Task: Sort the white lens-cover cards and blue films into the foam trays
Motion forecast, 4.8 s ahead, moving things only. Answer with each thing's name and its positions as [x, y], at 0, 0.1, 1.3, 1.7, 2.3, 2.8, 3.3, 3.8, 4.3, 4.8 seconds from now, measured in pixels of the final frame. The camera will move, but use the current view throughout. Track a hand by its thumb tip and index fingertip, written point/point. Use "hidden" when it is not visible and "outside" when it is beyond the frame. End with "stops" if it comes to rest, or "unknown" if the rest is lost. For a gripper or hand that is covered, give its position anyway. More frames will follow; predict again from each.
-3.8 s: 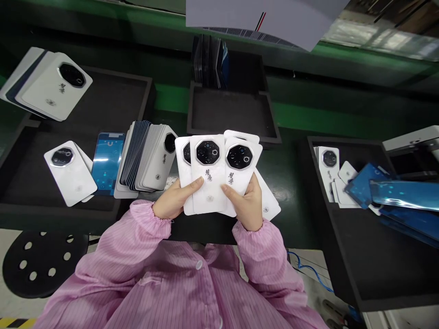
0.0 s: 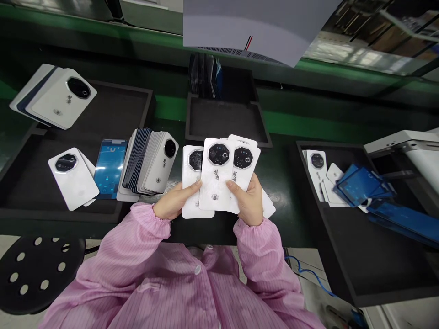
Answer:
bunch of white lens-cover cards: [233, 175] [234, 176] [85, 162] [110, 143] [238, 170] [210, 179] [209, 180] [220, 177] [260, 160] [237, 170]
white lens-cover card: [217, 175] [216, 175] [92, 169] [79, 181] stops
white lens-cover card with blue film backing: hidden hidden hidden hidden hidden hidden hidden hidden [226, 195] [216, 172]
white lens-cover card: hidden hidden hidden hidden hidden hidden hidden [185, 170] [199, 182] [182, 168]
right hand: [229, 182]/[238, 170] [228, 181]/[238, 168] [76, 165]/[85, 152] [108, 148]/[120, 133] [240, 171]/[245, 165] [222, 181]/[221, 169] [219, 182]/[224, 170] [229, 178]/[235, 166] [264, 167]/[268, 162] [238, 173]/[242, 164]

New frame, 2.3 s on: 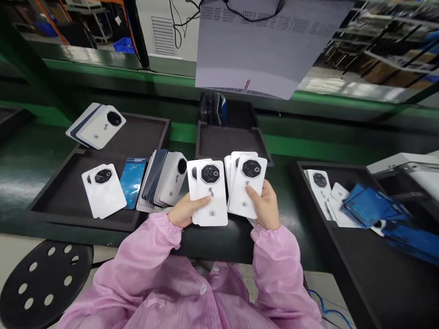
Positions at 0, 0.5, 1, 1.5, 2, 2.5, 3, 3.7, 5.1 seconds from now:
bunch of white lens-cover cards: [245, 185] [219, 192] [218, 193] [228, 190] [264, 176] [244, 185] [241, 187] [247, 186] [240, 190]
white lens-cover card with blue film backing: hidden hidden hidden hidden [227, 212] [218, 190] [218, 187] [225, 184] [216, 196]
white lens-cover card: hidden hidden hidden [198, 183] [209, 195] [195, 182] [195, 182] [199, 185] [192, 183]
left hand: [212, 199]/[215, 191] [215, 199]/[215, 189] [214, 198]/[217, 194] [211, 200]/[211, 193] [217, 209]/[216, 204] [212, 193]/[209, 183] [212, 191]/[208, 184] [210, 191]/[208, 185] [198, 184]/[201, 180]
right hand: [246, 186]/[251, 180] [230, 194]/[229, 184] [228, 194]/[231, 185] [237, 191]/[242, 181] [268, 182]/[271, 178] [244, 187]/[248, 180] [236, 191]/[244, 181] [242, 188]/[251, 182] [233, 197]/[242, 183]

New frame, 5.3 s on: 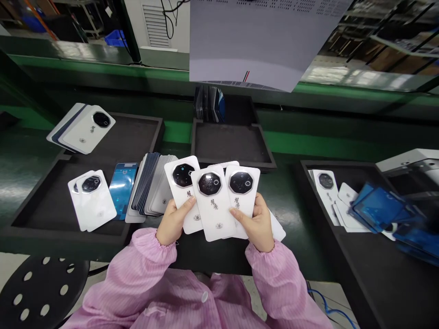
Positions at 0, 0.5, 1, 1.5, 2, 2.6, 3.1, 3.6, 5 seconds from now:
bunch of white lens-cover cards: [240, 200] [222, 181] [128, 174] [238, 194] [226, 214] [225, 217] [220, 228] [240, 210] [250, 208]
white lens-cover card with blue film backing: [213, 203] [199, 178] [93, 208] stops
white lens-cover card: [185, 193] [177, 188] [183, 193] [190, 198] [188, 191] [185, 190] [184, 188] [196, 195] [217, 217]
right hand: [231, 208]/[241, 190] [205, 192]/[218, 173] [135, 175]/[147, 158] [247, 192]/[251, 185] [231, 215]/[234, 197] [234, 216]/[235, 198] [225, 224]/[228, 202] [250, 208]/[253, 197] [251, 208]/[259, 196]

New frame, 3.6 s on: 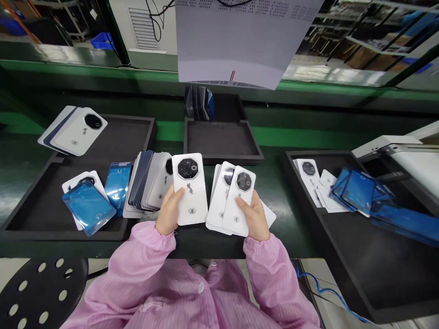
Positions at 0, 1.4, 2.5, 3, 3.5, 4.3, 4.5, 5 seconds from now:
bunch of white lens-cover cards: [232, 199] [240, 197] [243, 195] [222, 195] [222, 203] [245, 196] [245, 194] [227, 189]
white lens-cover card: [190, 188] [210, 206] [201, 192] [195, 193] [193, 201] [196, 201] [191, 195] [216, 211]
left hand: [184, 186]/[185, 179] [207, 200]/[209, 200] [194, 186]/[189, 184] [189, 186]/[193, 178] [178, 182]/[192, 172] [186, 189]/[184, 170] [187, 186]/[187, 174] [213, 196]/[218, 199]
right hand: [240, 197]/[243, 187] [241, 196]/[248, 185] [246, 194]/[255, 185] [232, 195]/[238, 182] [228, 202]/[234, 186] [248, 197]/[255, 185] [249, 195]/[257, 185] [226, 193]/[232, 178]

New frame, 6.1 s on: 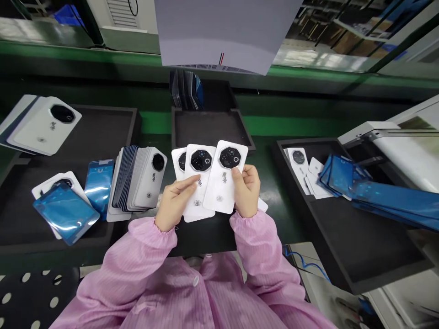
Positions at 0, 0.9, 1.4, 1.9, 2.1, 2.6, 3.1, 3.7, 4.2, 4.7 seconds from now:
bunch of white lens-cover cards: [194, 183] hidden hidden [194, 190] [193, 198] [196, 210] [190, 202] stops
white lens-cover card: [225, 177] [188, 188] [33, 198] stops
right hand: [235, 169]/[237, 171] [193, 176]/[194, 170] [111, 199]/[105, 182] [199, 203]/[205, 186] [201, 211]/[203, 197] [196, 214]/[200, 201] [188, 211]/[191, 191] [203, 196]/[192, 188] [202, 194]/[195, 189] [215, 188]/[207, 184]

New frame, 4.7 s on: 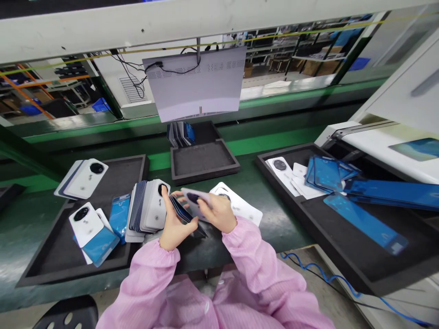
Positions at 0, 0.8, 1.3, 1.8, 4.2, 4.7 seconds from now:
bunch of white lens-cover cards: [189, 212] [189, 213] [185, 214] [180, 222] hidden [195, 210]
small stack of white lens-cover cards: [239, 206] [239, 206] [231, 204] [224, 204] [208, 189] [226, 182]
left hand: [198, 216]/[165, 186] [205, 223]/[172, 192] [202, 215]/[169, 192] [197, 220]/[161, 199] unknown
right hand: [202, 199]/[198, 198] [200, 211]/[192, 206] [227, 214]/[237, 192] [222, 214]/[232, 195] [204, 192]/[208, 182] [223, 176]/[217, 178]

